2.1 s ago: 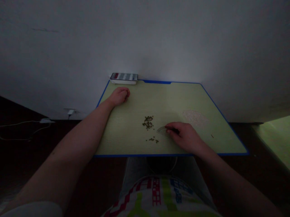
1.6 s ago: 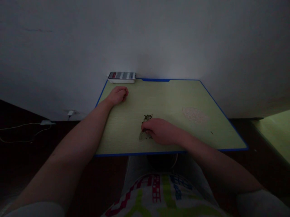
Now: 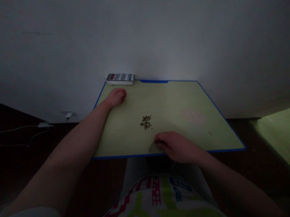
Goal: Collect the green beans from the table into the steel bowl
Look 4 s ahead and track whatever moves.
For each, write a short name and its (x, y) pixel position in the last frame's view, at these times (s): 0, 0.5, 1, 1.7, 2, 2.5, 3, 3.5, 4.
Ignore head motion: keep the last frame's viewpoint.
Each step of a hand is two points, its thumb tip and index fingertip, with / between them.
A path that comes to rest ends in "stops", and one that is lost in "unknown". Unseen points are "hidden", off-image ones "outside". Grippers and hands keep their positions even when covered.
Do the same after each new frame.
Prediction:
small knife with dark handle: (154, 145) (157, 138) (159, 123) (157, 126) (154, 129) (162, 132) (162, 124) (160, 129) (163, 127)
right hand: (160, 144)/(156, 146) (165, 146)/(157, 139) (164, 130)/(158, 123) (164, 131)/(156, 127) (162, 132)/(152, 130) (170, 135)/(161, 133) (165, 126)/(159, 124) (162, 132)/(157, 129) (165, 130)/(162, 127)

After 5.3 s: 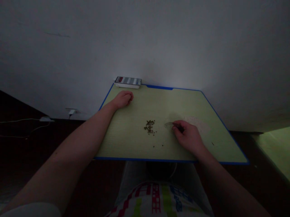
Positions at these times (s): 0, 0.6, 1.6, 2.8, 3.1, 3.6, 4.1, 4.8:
small knife with dark handle: (173, 124) (164, 127) (170, 126) (186, 118) (188, 115) (160, 128) (160, 135) (154, 138)
right hand: (174, 127)/(171, 125) (166, 131)/(162, 128) (171, 129)/(168, 126) (187, 120)/(185, 119) (188, 119)/(187, 118) (165, 132)/(159, 130) (165, 136)/(159, 136) (158, 138)/(156, 140)

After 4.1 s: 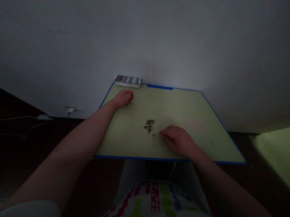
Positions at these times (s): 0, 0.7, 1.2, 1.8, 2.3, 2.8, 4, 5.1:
small knife with dark handle: (159, 134) (154, 138) (160, 147) (159, 145) (157, 150) (164, 153) (157, 138) (167, 132)
right hand: (165, 136)/(159, 135) (158, 137)/(156, 139) (166, 148)/(164, 150) (166, 146)/(161, 148) (163, 149)/(157, 151) (170, 154)/(164, 154) (163, 149)/(157, 141) (171, 140)/(166, 133)

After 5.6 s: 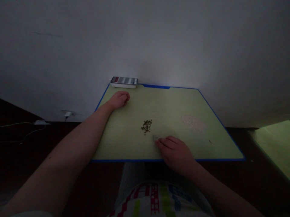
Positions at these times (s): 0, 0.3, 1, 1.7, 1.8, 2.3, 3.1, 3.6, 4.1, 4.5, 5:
small knife with dark handle: (155, 139) (151, 137) (160, 127) (169, 120) (174, 119) (162, 126) (151, 136) (148, 138) (150, 136) (147, 137) (146, 136)
right hand: (162, 148)/(156, 142) (157, 146)/(151, 139) (162, 135)/(158, 129) (169, 125)/(168, 125) (175, 123)/(173, 124) (166, 130)/(160, 126) (157, 142)/(151, 136) (154, 143)/(148, 140) (156, 138)/(148, 137) (153, 144)/(148, 139) (152, 141)/(146, 138)

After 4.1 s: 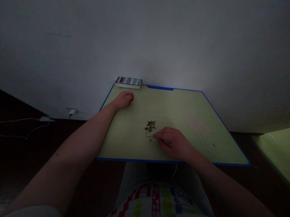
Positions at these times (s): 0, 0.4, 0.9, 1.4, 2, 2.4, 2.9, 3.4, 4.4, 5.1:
small knife with dark handle: (153, 137) (150, 137) (149, 137) (148, 136) (156, 144) (147, 143) (145, 141) (141, 152) (163, 129) (158, 137)
right hand: (159, 139)/(151, 138) (156, 145)/(150, 140) (155, 142)/(149, 138) (155, 141)/(147, 138) (163, 149)/(155, 145) (155, 149)/(147, 145) (152, 143)/(144, 142) (147, 159)/(141, 157) (172, 133)/(164, 129) (166, 141)/(159, 137)

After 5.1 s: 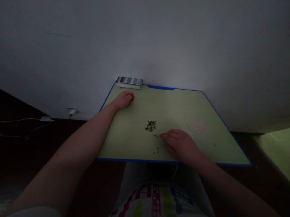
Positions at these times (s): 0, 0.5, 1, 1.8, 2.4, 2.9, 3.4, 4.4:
small knife with dark handle: (159, 137) (155, 125) (152, 128) (158, 130) (155, 130) (152, 134) (145, 145) (145, 137)
right hand: (167, 141)/(159, 137) (158, 127)/(151, 122) (159, 132)/(150, 127) (163, 132)/(157, 130) (158, 132)/(152, 131) (158, 136)/(151, 134) (154, 147)/(146, 147) (154, 140)/(146, 138)

